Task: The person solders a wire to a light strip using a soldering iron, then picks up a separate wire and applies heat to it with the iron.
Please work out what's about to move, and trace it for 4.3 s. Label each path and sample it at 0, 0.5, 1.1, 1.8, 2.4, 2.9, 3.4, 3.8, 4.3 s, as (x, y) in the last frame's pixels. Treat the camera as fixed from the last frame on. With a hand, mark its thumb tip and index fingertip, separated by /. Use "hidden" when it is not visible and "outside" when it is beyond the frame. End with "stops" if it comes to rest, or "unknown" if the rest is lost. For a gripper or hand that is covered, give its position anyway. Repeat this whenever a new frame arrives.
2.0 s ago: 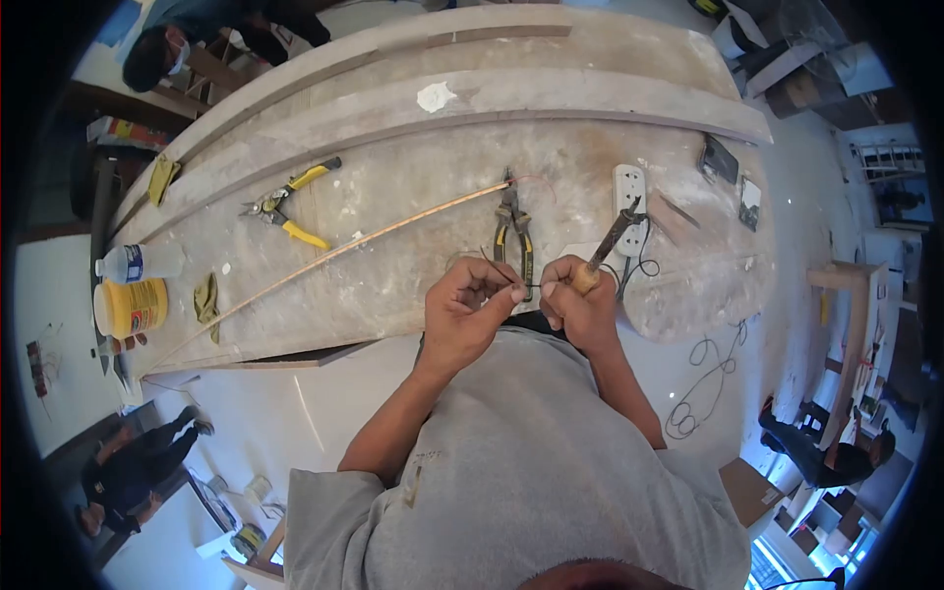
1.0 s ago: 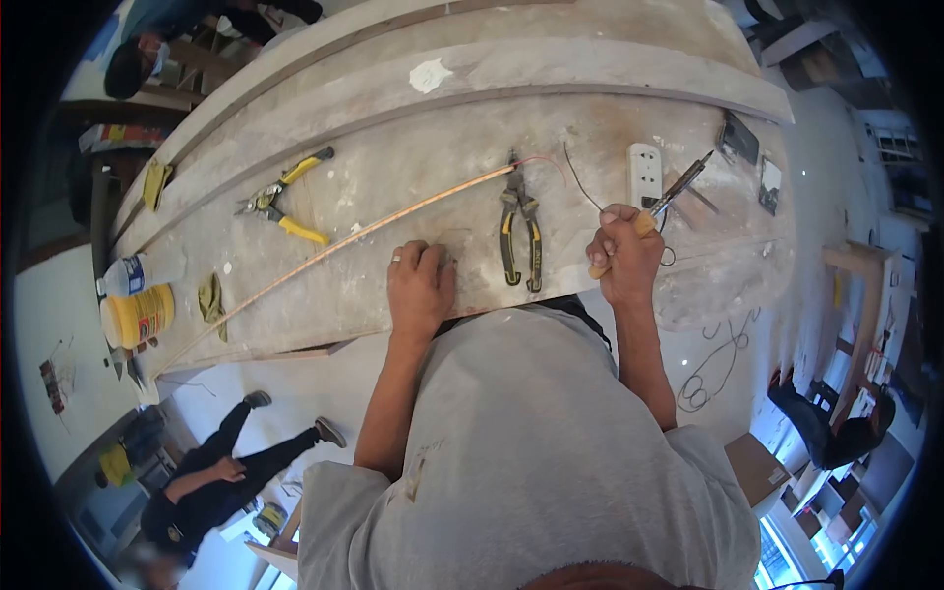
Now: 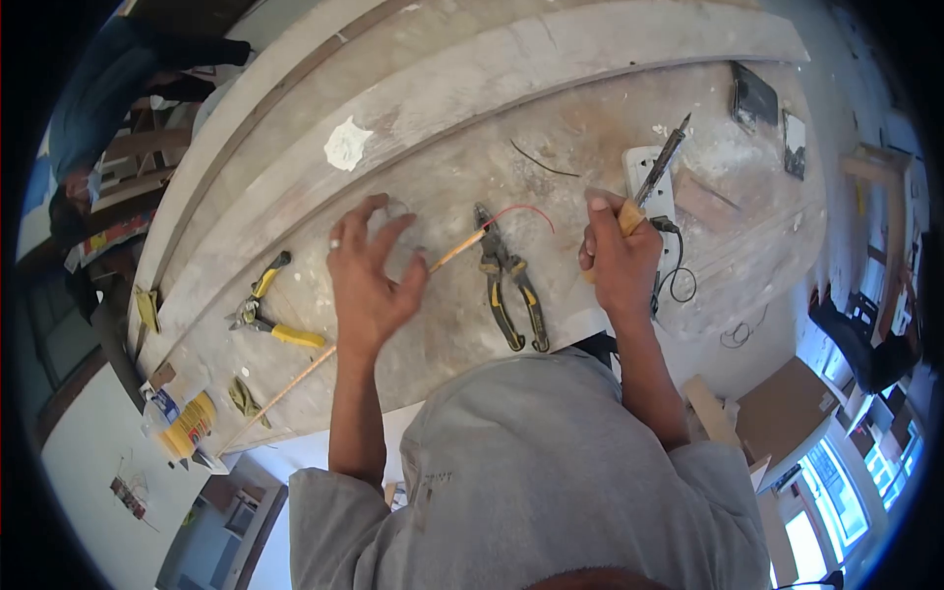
soldering iron with wooden handle: (643, 193) (575, 284) (589, 334) (611, 362) (601, 363) (600, 357) (611, 358) stops
long light strip with red lead: (327, 354) (340, 347) (315, 394) (335, 398) (338, 395) (341, 389) stops
thin coiled solder wire: (406, 255) (402, 231) stops
left hand: (408, 251)/(408, 214) (432, 276)/(432, 253) (412, 338)/(415, 319) (426, 368)/(423, 352) (434, 362)/(428, 348) (444, 350)/(432, 336) (448, 349)/(436, 343) stops
right hand: (591, 197)/(584, 202) (593, 309)/(597, 278) (612, 366)/(626, 328) (634, 398)/(651, 367) (622, 398)/(638, 366) (617, 391)/(631, 360) (624, 392)/(635, 361) (629, 396)/(643, 366) (628, 391)/(643, 362)

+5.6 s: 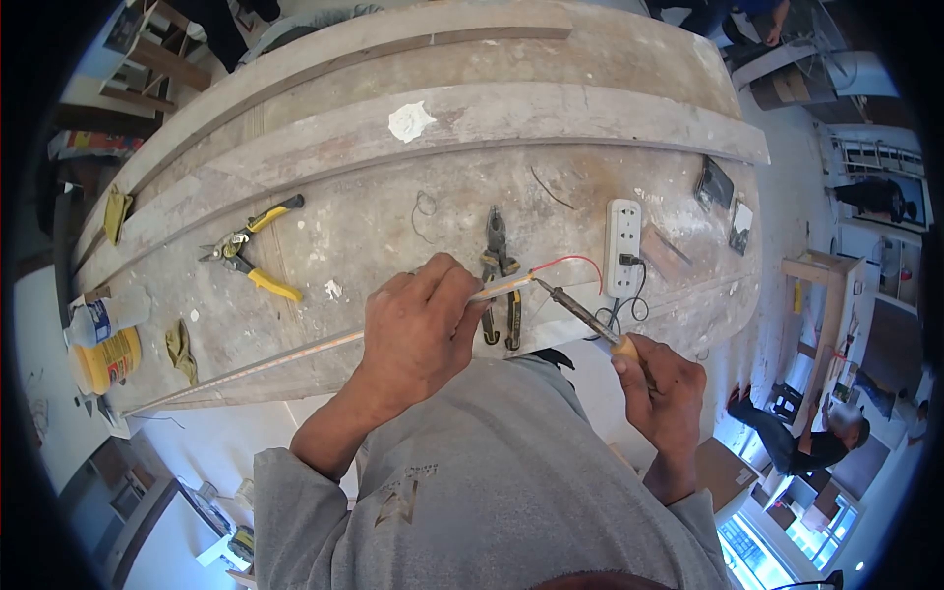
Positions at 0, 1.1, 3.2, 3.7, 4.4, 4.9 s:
soldering iron with wooden handle: (602, 330) (573, 299) (547, 278) stops
long light strip with red lead: (329, 344) (312, 318) hidden (315, 315) stops
left hand: (474, 300)/(472, 286) (457, 266)/(448, 260) unknown
right hand: (615, 357)/(628, 334) (588, 316)/(594, 311) (561, 292)/(566, 289) (559, 292)/(570, 291) (557, 298)/(569, 281) (558, 299)/(569, 281)

